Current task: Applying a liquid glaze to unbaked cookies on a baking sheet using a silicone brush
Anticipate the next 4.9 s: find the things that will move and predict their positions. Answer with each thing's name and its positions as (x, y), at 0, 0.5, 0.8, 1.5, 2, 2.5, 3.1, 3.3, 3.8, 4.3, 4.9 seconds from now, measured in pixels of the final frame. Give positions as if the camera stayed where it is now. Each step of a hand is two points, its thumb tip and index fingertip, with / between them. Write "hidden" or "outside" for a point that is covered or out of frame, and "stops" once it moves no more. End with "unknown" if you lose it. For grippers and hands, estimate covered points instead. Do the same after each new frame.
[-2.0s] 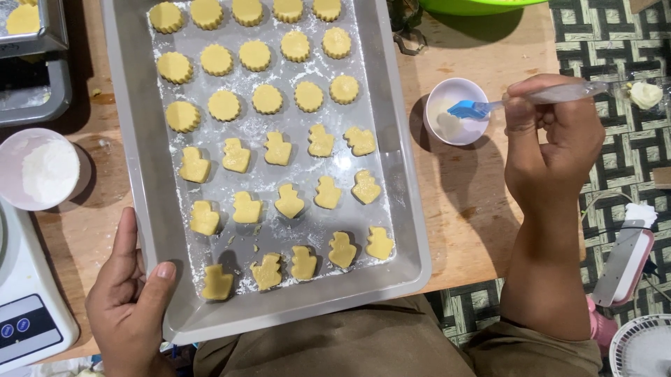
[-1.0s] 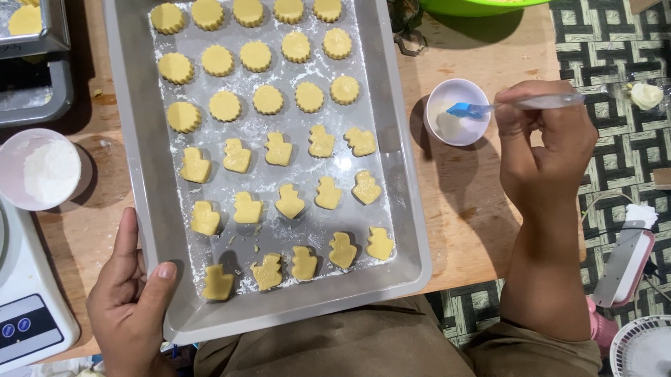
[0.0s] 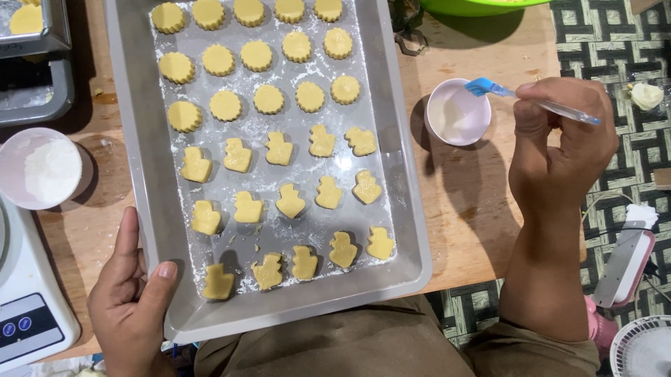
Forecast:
blue silicone brush with clear handle: (527, 98) (534, 106) (528, 109) (521, 111) (526, 109) (576, 103) (447, 153) (423, 143) (366, 253) (370, 270) (378, 249)
right hand: (530, 93)/(525, 94) (535, 96)/(530, 98) (524, 103)/(519, 104) (515, 108)/(518, 104) (525, 102)/(520, 102) (617, 103)/(616, 99) (454, 145)/(459, 129) (442, 137)/(435, 129) (363, 275)/(360, 256) (362, 296)/(369, 277) (369, 267)/(369, 257)

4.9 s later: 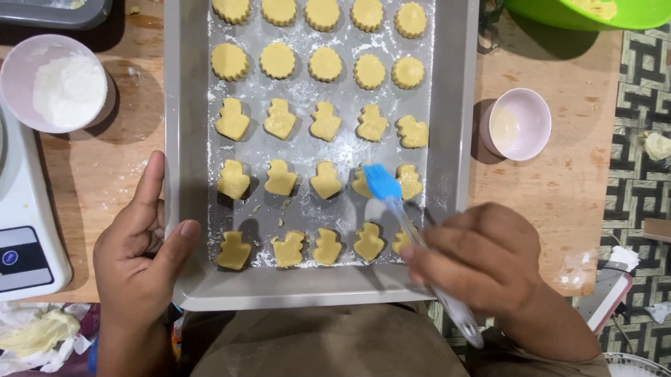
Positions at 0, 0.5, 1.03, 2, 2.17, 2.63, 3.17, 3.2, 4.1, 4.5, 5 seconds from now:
blue silicone brush with clear handle: (421, 249) (420, 247) (417, 234) (478, 254) (503, 232) (551, 190) (552, 190) (552, 191) (650, 143) (619, 107) (630, 104)
right hand: (407, 266)/(410, 255) (405, 262)/(414, 258) (403, 257)/(409, 248) (466, 272)/(457, 255) (519, 249)/(493, 234) (612, 177)/(581, 179) (611, 175)/(580, 180) (610, 176)/(580, 180) outside/(657, 172) (656, 88)/(611, 97) (662, 87)/(620, 97)

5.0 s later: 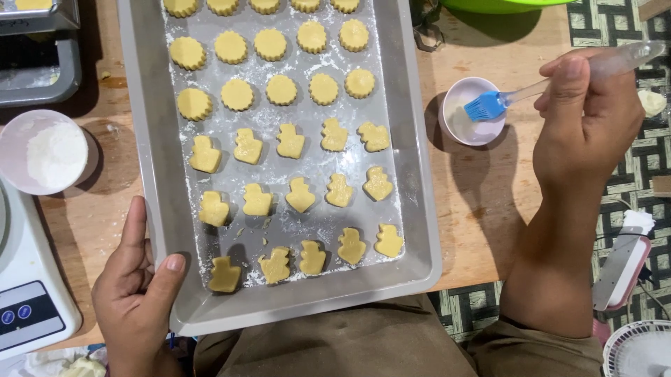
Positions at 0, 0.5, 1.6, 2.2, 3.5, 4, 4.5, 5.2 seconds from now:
blue silicone brush with clear handle: (559, 80) (579, 79) (595, 78) (602, 88) (573, 98) (377, 230) (407, 201) (382, 157)
left hand: (177, 258)/(134, 207) (178, 259)/(134, 207) (177, 259)/(133, 207) (176, 257)/(132, 206) (180, 258)/(135, 207) (182, 258)/(140, 207) (179, 258)/(144, 207) (182, 266)/(161, 213)
right hand: (579, 61)/(552, 74) (614, 60)/(575, 72) (627, 58)/(590, 72) (653, 64)/(602, 78) (626, 99)/(579, 93) (385, 261)/(383, 247) (438, 190)/(430, 192) (402, 124)/(395, 139)

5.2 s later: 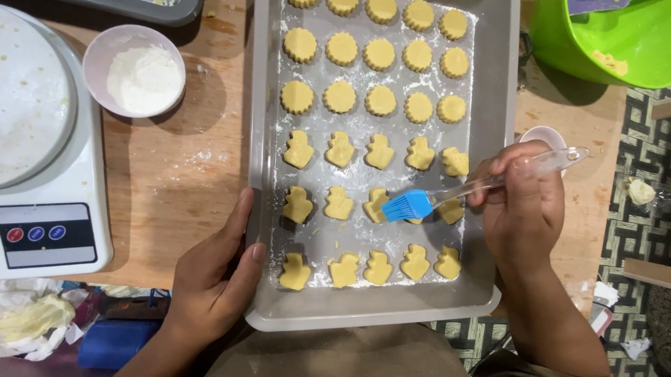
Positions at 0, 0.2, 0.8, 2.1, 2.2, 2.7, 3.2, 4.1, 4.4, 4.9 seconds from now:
blue silicone brush with clear handle: (482, 184) (470, 186) (467, 188) (487, 183) (489, 188) (483, 193) (477, 197) (481, 182) (449, 201) (478, 196)
right hand: (517, 159)/(498, 170) (500, 163)/(481, 172) (491, 173)/(467, 180) (516, 165)/(491, 173) (521, 173)/(495, 179) (514, 184)/(488, 188) (503, 190)/(477, 191) (510, 175)/(483, 176) (461, 198)/(437, 204) (504, 186)/(481, 189)

